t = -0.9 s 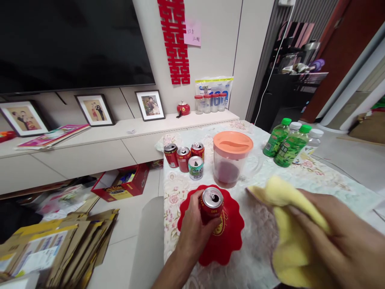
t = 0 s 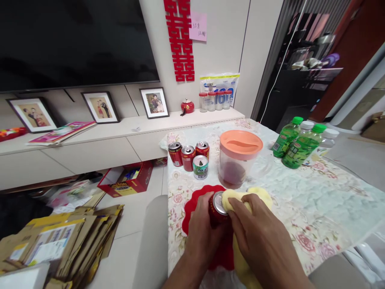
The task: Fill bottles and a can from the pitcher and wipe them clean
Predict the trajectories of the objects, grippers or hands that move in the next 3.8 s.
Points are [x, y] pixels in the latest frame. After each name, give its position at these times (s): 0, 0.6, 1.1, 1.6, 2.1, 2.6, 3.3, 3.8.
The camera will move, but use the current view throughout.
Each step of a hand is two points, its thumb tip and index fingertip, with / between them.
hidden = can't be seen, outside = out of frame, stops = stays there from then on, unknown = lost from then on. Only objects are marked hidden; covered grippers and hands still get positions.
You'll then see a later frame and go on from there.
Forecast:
red drink can: [218, 210] [219, 210] [220, 211] [219, 205] [218, 203] [215, 204] [213, 204] [207, 204]
yellow cloth: [245, 225] [246, 228] [246, 235] [249, 237] [252, 249] [242, 244] [240, 237] [235, 243]
left hand: [227, 221]/[218, 196] [232, 221]/[220, 197] [227, 222]/[220, 195] [229, 217]/[213, 187] [231, 211]/[211, 184] [225, 212]/[206, 183] [219, 206]/[206, 184] [198, 201]/[193, 184]
right hand: [236, 212]/[229, 207] [245, 222]/[226, 215] [239, 198]/[226, 190] [238, 200]/[229, 202] [245, 206]/[233, 185] [233, 201]/[221, 199] [239, 213]/[228, 184] [228, 208]/[215, 199]

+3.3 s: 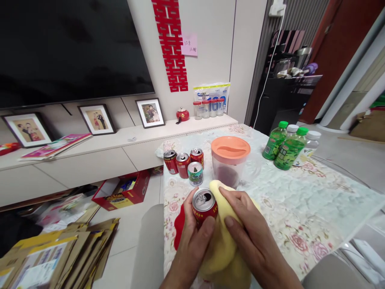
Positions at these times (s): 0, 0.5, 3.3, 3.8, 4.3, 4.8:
red drink can: [205, 209] [199, 209] [197, 211] stops
yellow cloth: [226, 237] [227, 246] [216, 235] [221, 243] [220, 246] [219, 242]
left hand: [210, 209]/[199, 190] [189, 206]/[186, 190] [199, 209]/[192, 193] [204, 216]/[196, 194] [206, 213]/[193, 190] [209, 222]/[195, 193]
right hand: [228, 215]/[218, 188] [221, 212]/[209, 204] [216, 235]/[208, 198] [217, 221]/[209, 195] [215, 226]/[208, 200] [221, 224]/[210, 197]

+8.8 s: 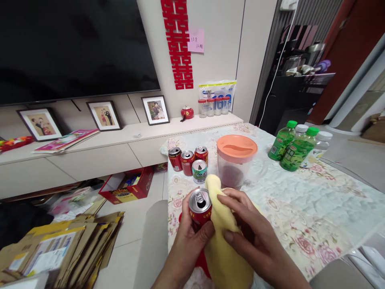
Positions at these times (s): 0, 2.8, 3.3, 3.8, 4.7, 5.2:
red drink can: [201, 209] hidden [216, 227] [217, 228] [219, 230] [208, 217]
yellow cloth: [224, 239] [220, 215] [238, 242] [239, 241] [243, 250] [239, 246]
right hand: [226, 229]/[219, 199] [206, 258]/[211, 211] [244, 222]/[229, 191] [239, 206]/[224, 191] [242, 209]/[226, 195] [230, 199]/[213, 199]

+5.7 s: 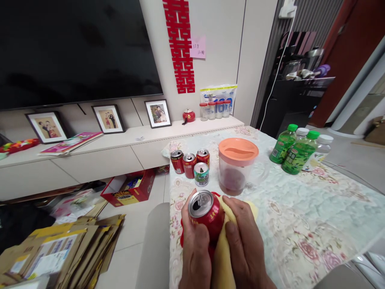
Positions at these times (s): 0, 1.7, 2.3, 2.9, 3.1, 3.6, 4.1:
red drink can: hidden [218, 221] [222, 229] [221, 230] [215, 224] [214, 221] [221, 234]
yellow cloth: [224, 245] [234, 253] [242, 251] [248, 255] [240, 250] [228, 242] [247, 257]
right hand: [230, 222]/[225, 199] [242, 216]/[230, 203] [246, 213]/[231, 202] [236, 198]/[219, 204] [231, 200]/[215, 203] [239, 224]/[230, 204] [239, 206]/[222, 205]

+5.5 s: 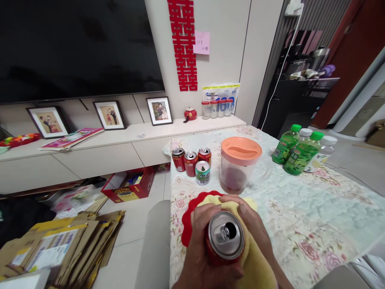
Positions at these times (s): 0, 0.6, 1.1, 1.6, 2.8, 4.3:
red drink can: [224, 239] [229, 232] [221, 229] [210, 216] [250, 216] [335, 169]
yellow cloth: [253, 257] [254, 255] [254, 254] [283, 227] [275, 213] [275, 213]
left hand: [247, 278]/[219, 211] [258, 287]/[221, 203] [237, 269]/[209, 200] [213, 222]/[197, 194] [198, 201]/[194, 189] [194, 197]/[185, 190]

